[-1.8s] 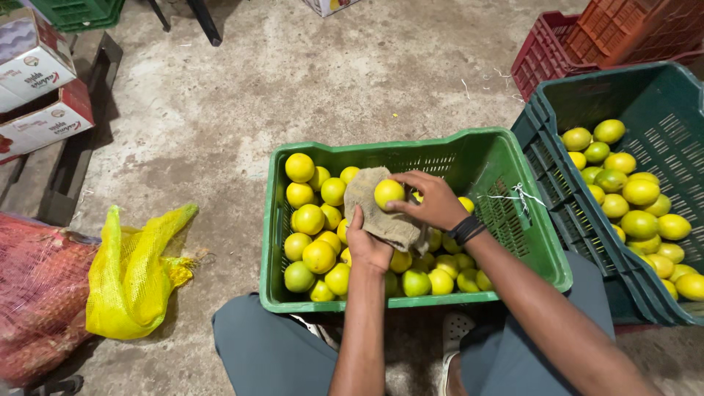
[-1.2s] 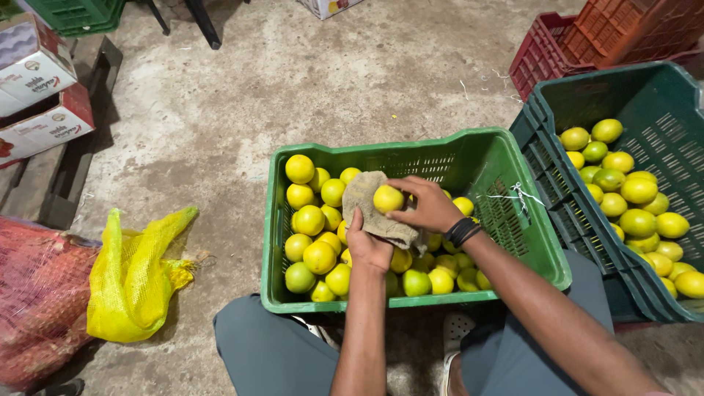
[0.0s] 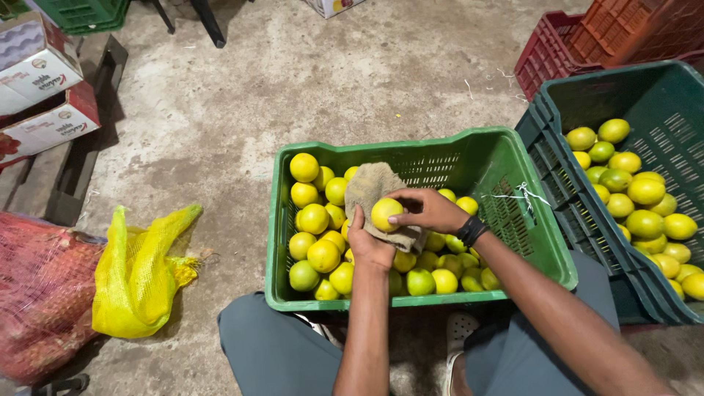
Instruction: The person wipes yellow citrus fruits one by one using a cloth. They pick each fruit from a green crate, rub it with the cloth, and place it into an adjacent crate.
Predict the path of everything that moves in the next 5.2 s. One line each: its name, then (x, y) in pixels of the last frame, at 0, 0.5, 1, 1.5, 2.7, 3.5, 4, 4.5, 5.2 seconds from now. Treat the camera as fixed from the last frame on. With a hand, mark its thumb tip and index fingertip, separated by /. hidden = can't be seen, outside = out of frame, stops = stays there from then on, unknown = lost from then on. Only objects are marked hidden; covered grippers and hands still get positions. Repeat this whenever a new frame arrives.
yellow citrus fruit: (387, 215) (388, 199) (390, 208) (389, 198) (389, 201) (393, 204) (394, 200) (395, 186) (393, 207)
right hand: (391, 223)/(381, 200) (396, 205)/(388, 180) (392, 218)/(386, 190) (396, 206)/(395, 186) (395, 219)/(393, 184) (396, 225)/(389, 191) (393, 221)/(383, 183) (398, 203)/(397, 167) (400, 227)/(386, 195)

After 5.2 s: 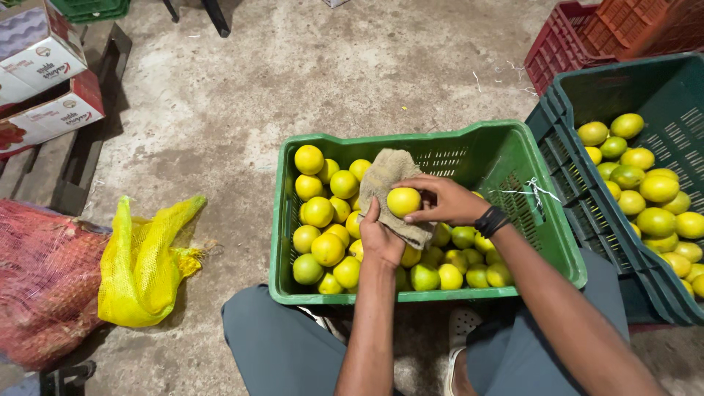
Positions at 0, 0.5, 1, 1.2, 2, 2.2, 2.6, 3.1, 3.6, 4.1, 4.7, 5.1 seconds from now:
beige cloth: (389, 194) (391, 193) (391, 201) (393, 197) (402, 201) (407, 200) (402, 200) (396, 203) (394, 205) (388, 201) (388, 198) (391, 194)
yellow citrus fruit: (404, 201) (403, 204) (405, 194) (402, 202) (428, 177) (528, 128) hidden hidden hidden hidden hidden hidden
yellow citrus fruit: hidden hidden hidden hidden hidden hidden hidden hidden (440, 164) (397, 195) (404, 187) (411, 179)
right hand: (410, 222)/(396, 189) (410, 213)/(398, 189) (407, 214)/(399, 175) (408, 217)/(397, 185) (429, 196)/(429, 163) (514, 145)/(546, 115) (448, 194)/(453, 167) (432, 229)/(423, 212) (440, 181)/(449, 150) (410, 206)/(406, 171) (406, 206)/(404, 170) (410, 200)/(415, 162)

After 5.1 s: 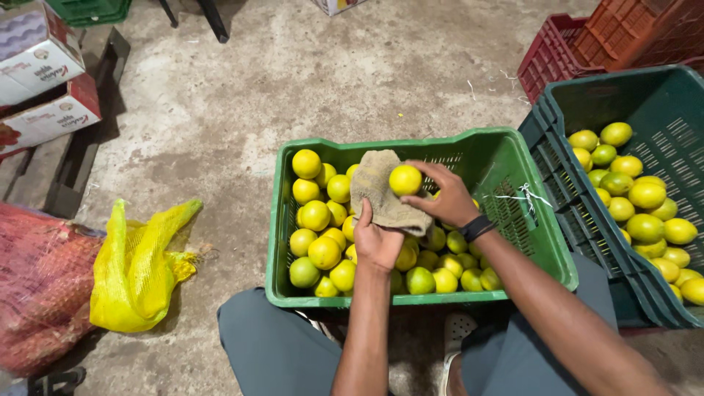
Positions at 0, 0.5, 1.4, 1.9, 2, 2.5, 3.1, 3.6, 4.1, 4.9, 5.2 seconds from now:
yellow citrus fruit: (405, 180) (405, 181) (400, 177) (397, 175) (395, 178) (391, 182) (395, 183) (392, 192) (397, 194) (401, 188) (401, 199)
right hand: (404, 201)/(409, 165) (403, 201)/(407, 165) (400, 191)/(399, 159) (400, 198)/(402, 160) (402, 197)/(402, 163) (398, 200)/(400, 163) (401, 196)/(400, 167) (397, 208)/(391, 175) (398, 201)/(394, 174) (398, 210)/(397, 173) (398, 219)/(396, 184)

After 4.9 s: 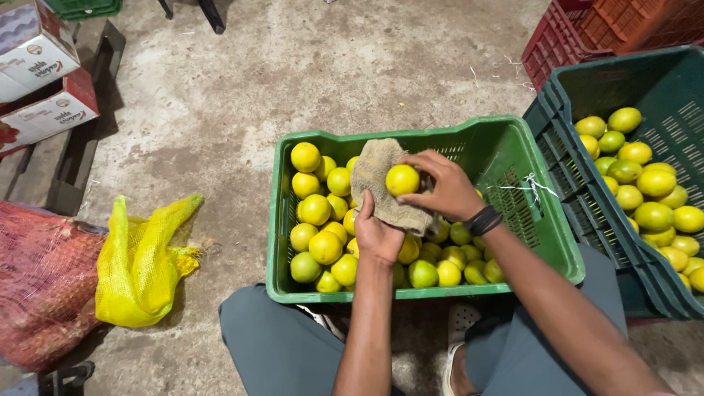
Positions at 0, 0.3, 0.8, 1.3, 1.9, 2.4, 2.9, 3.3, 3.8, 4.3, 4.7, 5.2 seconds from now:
beige cloth: (387, 188) (386, 189) (390, 193) (389, 190) (396, 197) (398, 197) (400, 202) (404, 201) (405, 205) (404, 207) (401, 199) (394, 192)
yellow citrus fruit: (403, 180) (403, 191) (404, 194) (400, 200) (410, 175) (407, 180) (404, 191) (410, 181) (414, 178) (408, 188) (410, 174) (406, 191)
left hand: (365, 190)/(386, 173) (368, 191)/(388, 175) (370, 192)/(390, 176) (370, 191)/(393, 177) (372, 192)/(393, 176) (374, 192)/(395, 177) (377, 194)/(395, 180) (378, 193)/(396, 178) (380, 195)/(403, 184) (377, 196)/(398, 184) (375, 193)/(396, 179) (374, 191)/(395, 175)
right hand: (400, 203)/(399, 164) (401, 212)/(398, 176) (407, 208)/(399, 178) (404, 217)/(396, 182) (407, 196)/(406, 158) (409, 201)/(404, 163) (410, 208)/(402, 171) (414, 191)/(412, 155) (415, 193)/(413, 160) (410, 202)/(408, 167) (410, 193)/(412, 154) (407, 209)/(400, 169)

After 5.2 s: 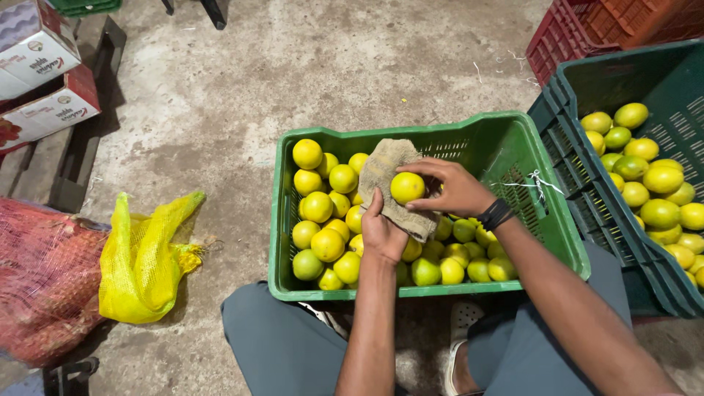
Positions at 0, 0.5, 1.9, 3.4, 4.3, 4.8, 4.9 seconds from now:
beige cloth: (395, 189) (399, 194) (401, 196) (385, 185) (376, 188) (383, 187) (383, 188)
yellow citrus fruit: (407, 188) (408, 179) (414, 178) (665, 157) stops
yellow citrus fruit: hidden hidden hidden (441, 192) (396, 193) (399, 192) (402, 189)
left hand: (375, 189)/(395, 173) (375, 191)/(393, 176) (379, 190)/(399, 176) (370, 191)/(378, 179) (366, 192)/(382, 178) (374, 189)/(391, 175) (374, 190)/(390, 176)
right hand: (408, 206)/(401, 166) (406, 206)/(403, 164) (407, 201)/(405, 161) (451, 210)/(436, 185) (409, 206)/(396, 177) (403, 211)/(395, 176) (403, 208)/(399, 175)

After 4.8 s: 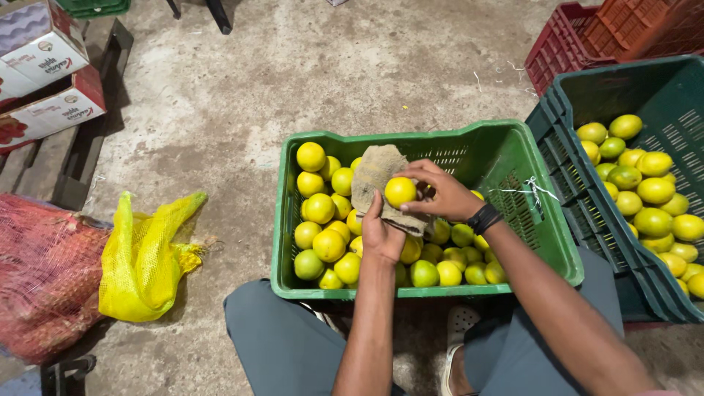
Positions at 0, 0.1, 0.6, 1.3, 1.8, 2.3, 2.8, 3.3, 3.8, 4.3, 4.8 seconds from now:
beige cloth: (384, 188) (384, 189) (386, 189) (390, 196) (387, 198) (388, 196) (388, 195) (392, 202) (393, 202) (397, 204) (399, 206)
yellow citrus fruit: (400, 192) (403, 190) (412, 183) (396, 201) (404, 182) (402, 186) (398, 204) (401, 193) (407, 191) (407, 182) (405, 183)
right hand: (404, 211)/(396, 178) (403, 209)/(400, 177) (405, 199)/(412, 164) (397, 222)/(387, 187) (401, 201)/(401, 164) (398, 207)/(414, 168) (406, 224)/(390, 191) (401, 212)/(391, 177) (402, 209)/(404, 174) (405, 200)/(413, 164) (404, 201)/(403, 168)

